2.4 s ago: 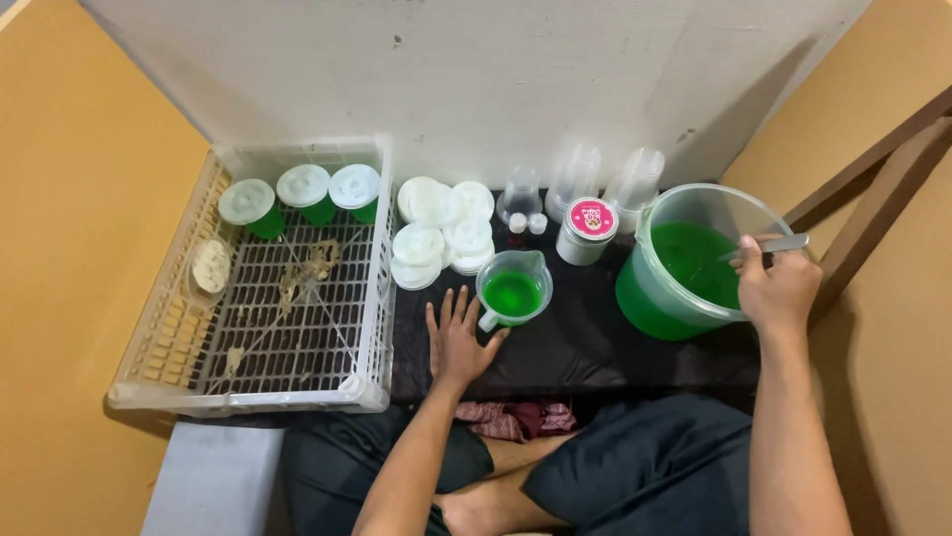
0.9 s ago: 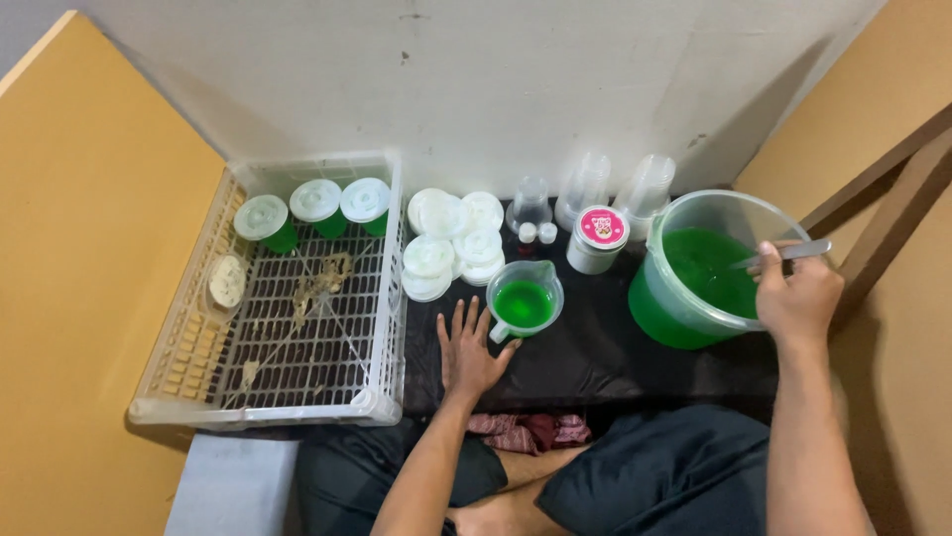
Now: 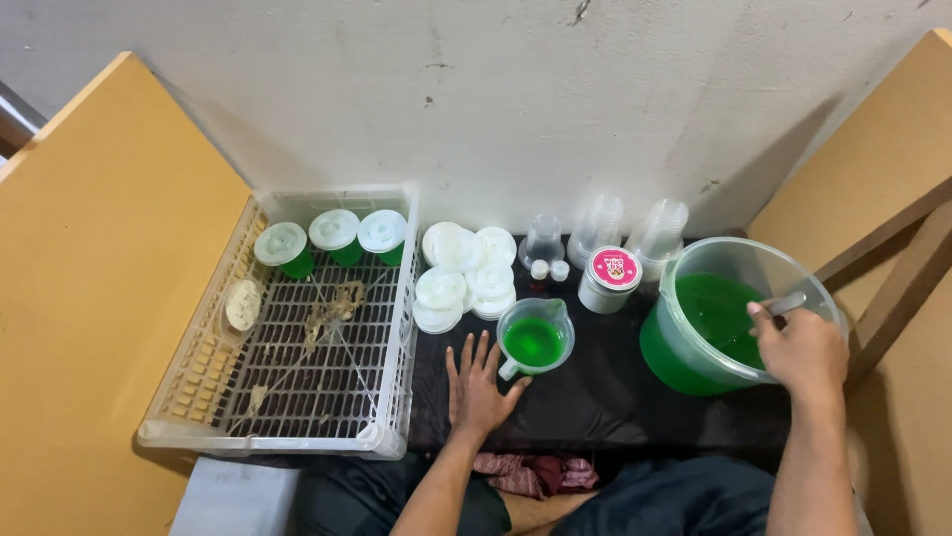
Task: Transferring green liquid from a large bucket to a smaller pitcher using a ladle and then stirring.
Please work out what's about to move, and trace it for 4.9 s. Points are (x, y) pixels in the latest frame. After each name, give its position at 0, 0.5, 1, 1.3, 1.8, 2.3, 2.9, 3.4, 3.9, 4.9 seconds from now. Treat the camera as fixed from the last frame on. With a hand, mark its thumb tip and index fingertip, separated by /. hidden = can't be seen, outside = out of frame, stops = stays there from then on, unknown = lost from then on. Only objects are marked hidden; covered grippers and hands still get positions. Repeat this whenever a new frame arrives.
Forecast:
metal ladle: (756, 322) (782, 302) (774, 314) (782, 306) (779, 305) (794, 306) (814, 297) (847, 284) (788, 272) (606, 322)
right hand: (760, 310)/(762, 320) (806, 296)/(800, 298) (799, 298)/(787, 306) (807, 295)/(805, 297) (812, 294)/(806, 297) (828, 294)/(828, 300) (847, 282)/(845, 289) (916, 276)/(907, 281) (858, 256)/(845, 264) (641, 308)/(631, 315)

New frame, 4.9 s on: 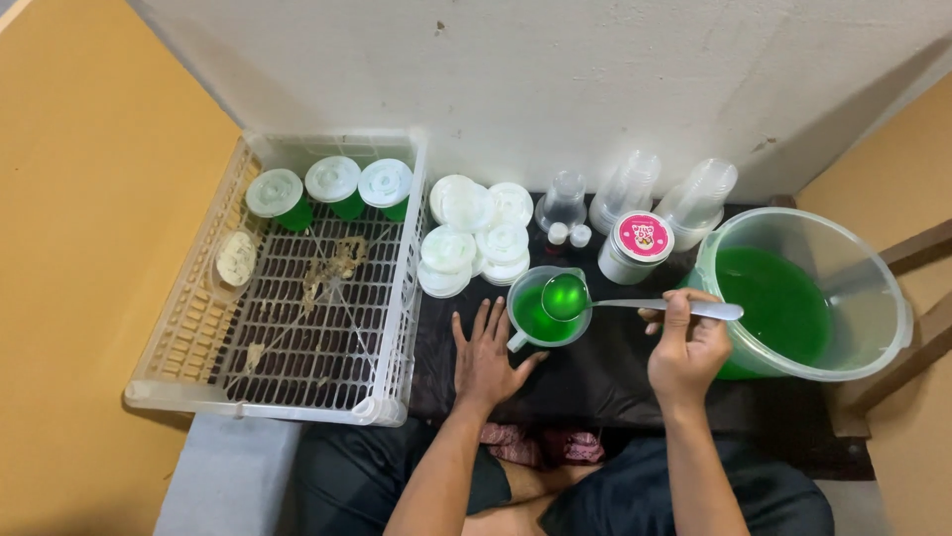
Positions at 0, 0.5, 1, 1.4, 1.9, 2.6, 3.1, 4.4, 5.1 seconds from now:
metal ladle: (637, 304) (622, 310) (616, 313) (604, 319) (594, 323) (587, 328) (582, 332) (583, 335) (750, 299)
right hand: (681, 291)/(667, 298) (659, 300)/(645, 308) (650, 304)/(638, 311) (639, 310)/(628, 316) (624, 317)/(614, 321) (612, 330)/(604, 329) (598, 343)/(598, 335) (601, 345)/(596, 338) (833, 312)/(822, 311)

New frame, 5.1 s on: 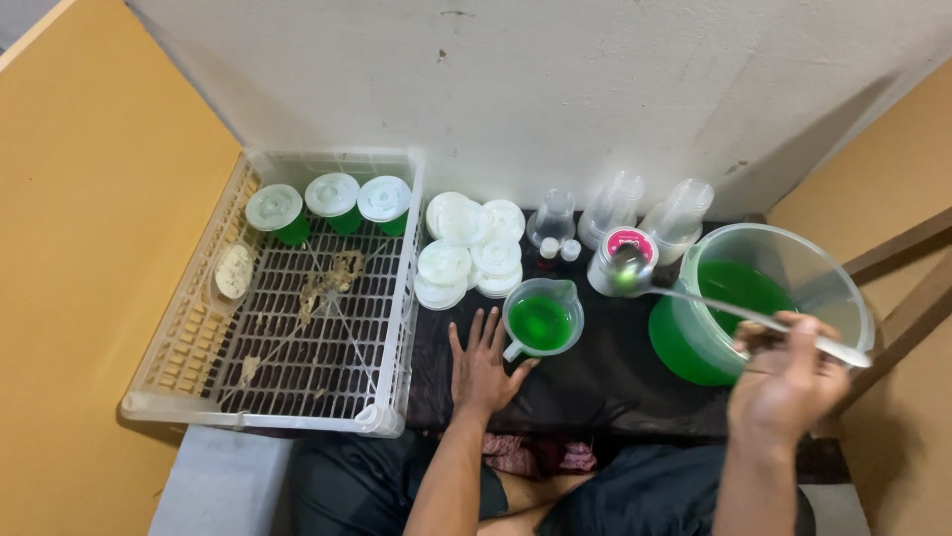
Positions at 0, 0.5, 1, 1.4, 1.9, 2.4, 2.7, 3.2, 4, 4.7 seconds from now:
metal ladle: (729, 308) (816, 293) (785, 286) (768, 302) (773, 303) (770, 299) (773, 302) (761, 301) (794, 295) (799, 302)
right hand: (804, 319)/(793, 318) (884, 292)/(875, 294) (821, 277)/(806, 279) (788, 292)/(771, 300) (786, 285)/(778, 284) (781, 294)/(780, 315) (786, 292)/(787, 310) (778, 297)/(762, 311) (840, 290)/(815, 287) (859, 297)/(829, 296)

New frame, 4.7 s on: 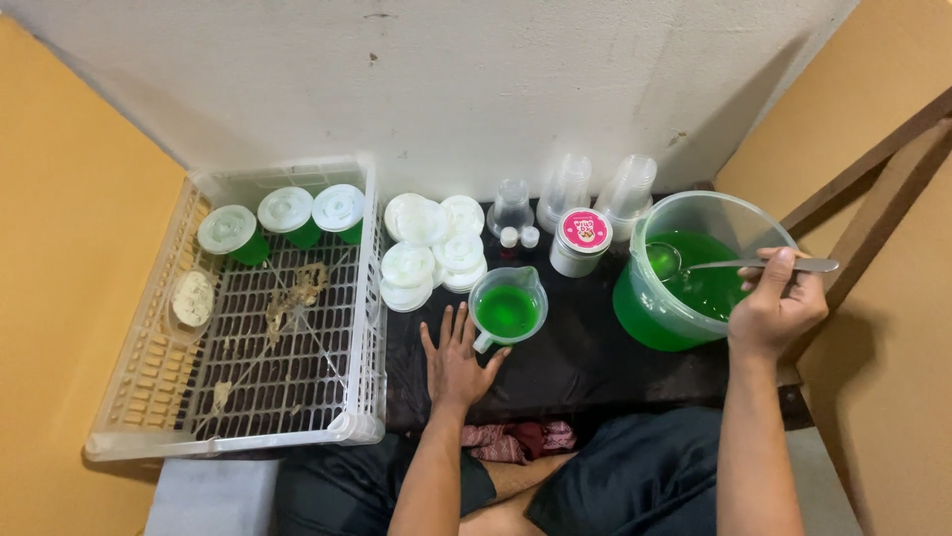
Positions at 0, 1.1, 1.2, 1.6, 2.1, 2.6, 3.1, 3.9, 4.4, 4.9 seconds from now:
metal ladle: (739, 264) (795, 218) (784, 219) (647, 256) (571, 294) (559, 307) (553, 312) (548, 313) (544, 317) (538, 320)
right hand: (790, 253)/(765, 255) (899, 207)/(849, 214) (879, 205)/(836, 212) (709, 239)/(687, 241) (618, 279)/(599, 284) (602, 294)/(583, 299) (590, 302)/(571, 306) (583, 307)/(565, 310) (578, 314)/(560, 320) (567, 319)/(551, 322)

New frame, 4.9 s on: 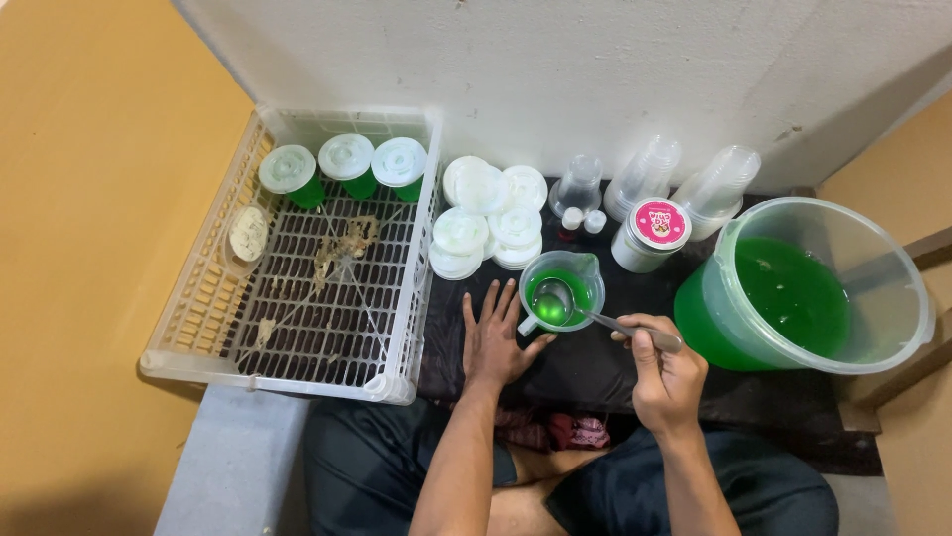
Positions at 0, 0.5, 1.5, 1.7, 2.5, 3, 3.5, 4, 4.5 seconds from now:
metal ladle: (602, 319) (594, 327) (623, 314) (633, 308) (882, 322) (855, 330) (867, 330) stops
right hand: (638, 324)/(617, 323) (615, 347)/(605, 333) (646, 360)/(635, 342) (660, 355)/(653, 339) (939, 333)/(944, 328) (909, 335)/(947, 313) (921, 355)/outside (784, 179)/(789, 165) (595, 174)/(597, 141)

